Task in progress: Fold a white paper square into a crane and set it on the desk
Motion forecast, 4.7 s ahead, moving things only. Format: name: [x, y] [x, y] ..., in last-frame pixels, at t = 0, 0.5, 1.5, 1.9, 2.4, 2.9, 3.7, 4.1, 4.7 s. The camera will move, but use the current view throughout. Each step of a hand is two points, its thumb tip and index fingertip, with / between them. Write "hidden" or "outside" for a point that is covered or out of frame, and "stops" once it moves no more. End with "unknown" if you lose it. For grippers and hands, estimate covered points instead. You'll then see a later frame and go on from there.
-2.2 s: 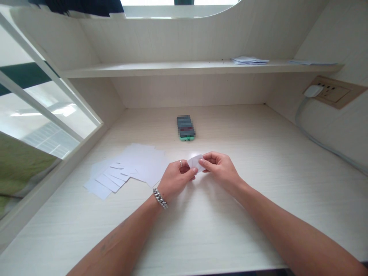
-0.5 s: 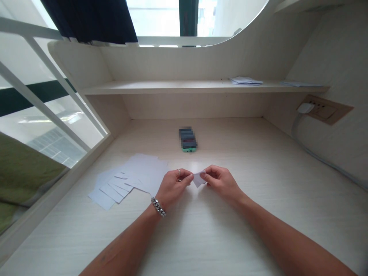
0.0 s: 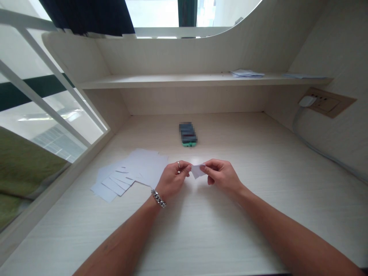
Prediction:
folded white paper: [197, 171] [199, 165] [197, 167] [196, 167] [198, 165] [196, 167] [196, 172] [194, 179] [194, 173]
left hand: [192, 167]/[194, 171] [201, 167]/[197, 162] [198, 169]/[197, 163] [195, 167]/[197, 161] [194, 168]/[196, 159] [190, 167]/[193, 160] [197, 172]/[195, 158] [199, 176]/[198, 172] [197, 165]/[198, 171]
right hand: [201, 167]/[200, 170] [202, 167]/[200, 164] [201, 170]/[199, 165] [202, 172]/[198, 165] [203, 163]/[201, 161] [202, 165]/[200, 161] [201, 167]/[197, 164] [198, 171]/[196, 171] [200, 167]/[200, 172]

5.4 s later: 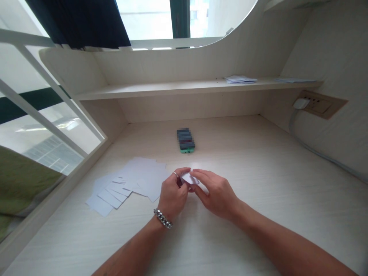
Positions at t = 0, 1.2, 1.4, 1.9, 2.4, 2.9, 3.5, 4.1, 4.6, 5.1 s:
left hand: [189, 183]/[192, 170] [195, 178]/[193, 172] [193, 177]/[191, 169] [198, 178]/[194, 170] [198, 178]/[197, 174] [202, 180]/[198, 174] [205, 187]/[197, 168] [203, 183]/[197, 167] [204, 186]/[195, 169] [206, 190]/[196, 169]
right hand: [195, 186]/[188, 177] [197, 177]/[194, 171] [200, 171]/[197, 169] [198, 175]/[196, 173] [197, 179]/[195, 176] [197, 180]/[195, 177] [200, 172]/[198, 173] stops

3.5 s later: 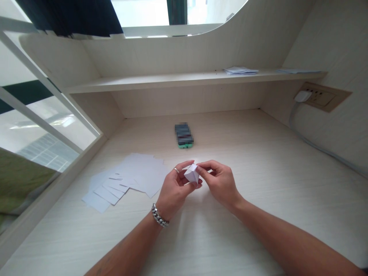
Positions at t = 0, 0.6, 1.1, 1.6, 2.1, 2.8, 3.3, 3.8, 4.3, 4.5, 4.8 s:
left hand: [203, 183]/[194, 163] [200, 179]/[194, 163] [202, 182]/[193, 164] [204, 186]/[194, 164] [197, 174]/[195, 163] [196, 177]/[195, 167] [195, 179]/[196, 172] [193, 186]/[197, 170] [193, 175]/[194, 167] [197, 177]/[195, 169] [197, 174]/[195, 174]

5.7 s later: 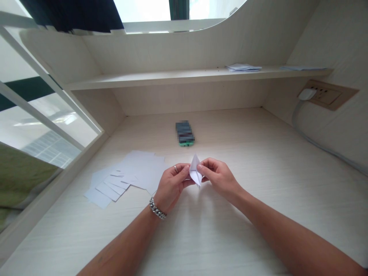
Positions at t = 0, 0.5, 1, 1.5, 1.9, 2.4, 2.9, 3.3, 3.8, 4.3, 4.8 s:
folded white paper: [195, 171] [195, 174] [192, 174] [197, 182] [196, 183] [197, 183] [199, 185] [194, 175] [196, 172] [196, 172] [199, 169]
left hand: [192, 167]/[194, 169] [196, 169]/[195, 170] [195, 170]/[193, 172] [202, 177]/[200, 181] [202, 179]/[200, 181] [202, 181]/[201, 183] [203, 183]/[201, 185] [198, 173]/[195, 173] [197, 172]/[192, 166] [199, 175]/[194, 167] [201, 176]/[196, 168]

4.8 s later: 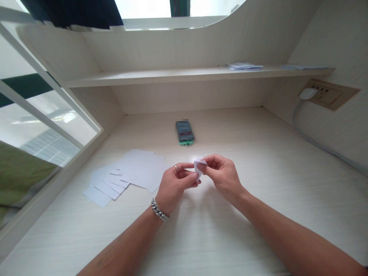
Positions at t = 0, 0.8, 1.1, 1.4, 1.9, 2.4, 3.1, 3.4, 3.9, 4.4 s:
folded white paper: [199, 168] [200, 166] [202, 164] [197, 171] [195, 176] [193, 173] [195, 167] [197, 174] [195, 177] [194, 174]
left hand: [201, 175]/[196, 167] [204, 179]/[199, 175] [203, 182]/[198, 174] [196, 171]/[193, 162] [193, 172]/[192, 169] [194, 170]/[192, 172] [190, 168]/[190, 170] [193, 174]/[194, 176] [192, 175]/[193, 178] [193, 171]/[192, 173]
right hand: [197, 166]/[200, 164] [200, 162]/[203, 162] [201, 162]/[203, 161] [196, 170]/[198, 169] [198, 169]/[194, 168] [194, 170]/[197, 165] [197, 166]/[197, 169] [198, 171]/[197, 174] [197, 174]/[195, 177] [196, 171]/[194, 174]

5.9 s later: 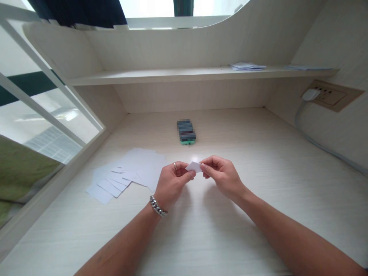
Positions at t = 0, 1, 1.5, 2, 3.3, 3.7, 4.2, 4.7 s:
left hand: [198, 172]/[195, 171] [193, 163]/[190, 166] [201, 176]/[196, 171] [202, 177]/[197, 173] [198, 171]/[197, 168] [198, 171]/[197, 170] [197, 169]/[195, 169] [197, 170]/[196, 167]

